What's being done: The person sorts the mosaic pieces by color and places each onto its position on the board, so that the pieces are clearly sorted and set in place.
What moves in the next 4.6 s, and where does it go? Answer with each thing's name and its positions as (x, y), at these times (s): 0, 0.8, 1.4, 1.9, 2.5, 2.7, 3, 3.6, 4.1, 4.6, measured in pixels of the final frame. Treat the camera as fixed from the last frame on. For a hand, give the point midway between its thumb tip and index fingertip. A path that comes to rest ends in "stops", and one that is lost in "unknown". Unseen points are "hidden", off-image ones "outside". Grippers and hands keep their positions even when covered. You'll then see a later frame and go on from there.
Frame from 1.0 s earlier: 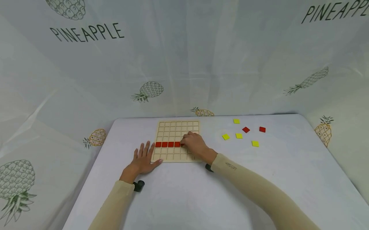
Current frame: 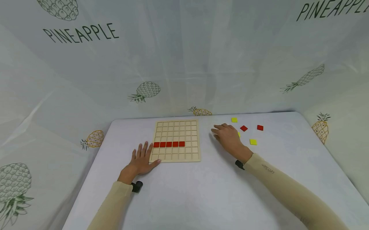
red square tile: (244, 128) (243, 129) (242, 130) (241, 130) (227, 128) (217, 131) (203, 135) (189, 142) stops
right hand: (215, 134) (245, 129) (245, 130) (245, 131) (230, 130) (219, 132) (205, 137) (189, 144) (188, 147) (190, 148)

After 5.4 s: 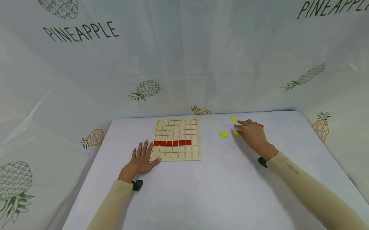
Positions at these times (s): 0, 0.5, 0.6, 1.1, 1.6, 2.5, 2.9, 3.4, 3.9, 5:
red square tile: (261, 127) (260, 128) (260, 128) (259, 129) (259, 130) (226, 132) (207, 137) (195, 141) stops
right hand: (239, 130) (259, 129) (260, 129) (261, 129) (264, 131) (228, 133) (208, 139) (197, 143) (193, 145) (214, 142)

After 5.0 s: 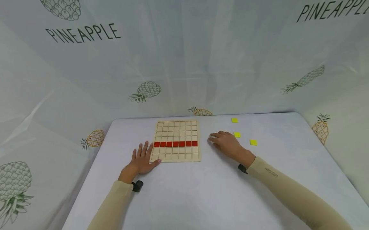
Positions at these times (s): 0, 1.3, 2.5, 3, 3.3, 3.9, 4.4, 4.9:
yellow square tile: hidden (212, 138) (158, 151) (155, 151) stops
right hand: (214, 143) (214, 140) (159, 151) (157, 151) (156, 151) (162, 155) (161, 157) (192, 141)

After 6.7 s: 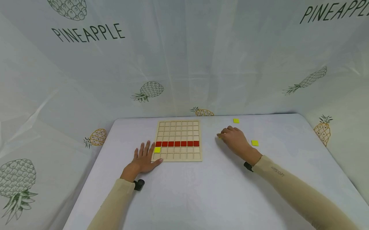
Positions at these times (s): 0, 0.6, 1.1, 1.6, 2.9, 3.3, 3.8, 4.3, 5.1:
yellow square tile: (220, 137) (182, 145) (164, 149) stops
yellow square tile: (255, 142) (255, 142) (255, 142) (255, 142) (255, 142) (255, 142) (254, 144) (254, 144) (215, 144)
right hand: (222, 139) (183, 147) (165, 150) (163, 152) (200, 145) (226, 142) (250, 144) (257, 146) (217, 146)

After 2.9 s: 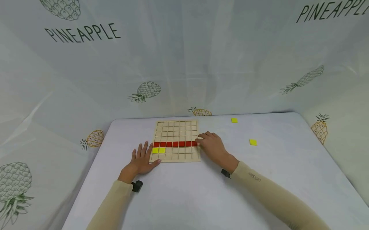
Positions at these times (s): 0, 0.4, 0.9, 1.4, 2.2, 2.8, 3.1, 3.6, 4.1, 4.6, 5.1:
yellow square tile: (253, 142) (253, 142) (252, 143) (252, 144) (213, 144) (181, 148) (174, 148) (168, 150) stops
right hand: (199, 145) (224, 141) (248, 143) (255, 145) (215, 146) (184, 149) (177, 150) (170, 151) (168, 153) (191, 140) (235, 126)

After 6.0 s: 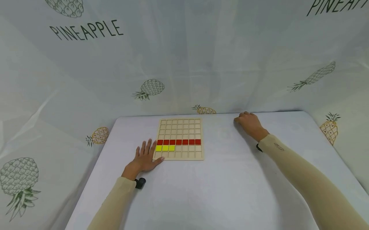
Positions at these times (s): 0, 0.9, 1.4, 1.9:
yellow square tile: (236, 121) (196, 138) (178, 146) (176, 148)
right hand: (241, 122) (198, 141) (180, 148) (178, 150)

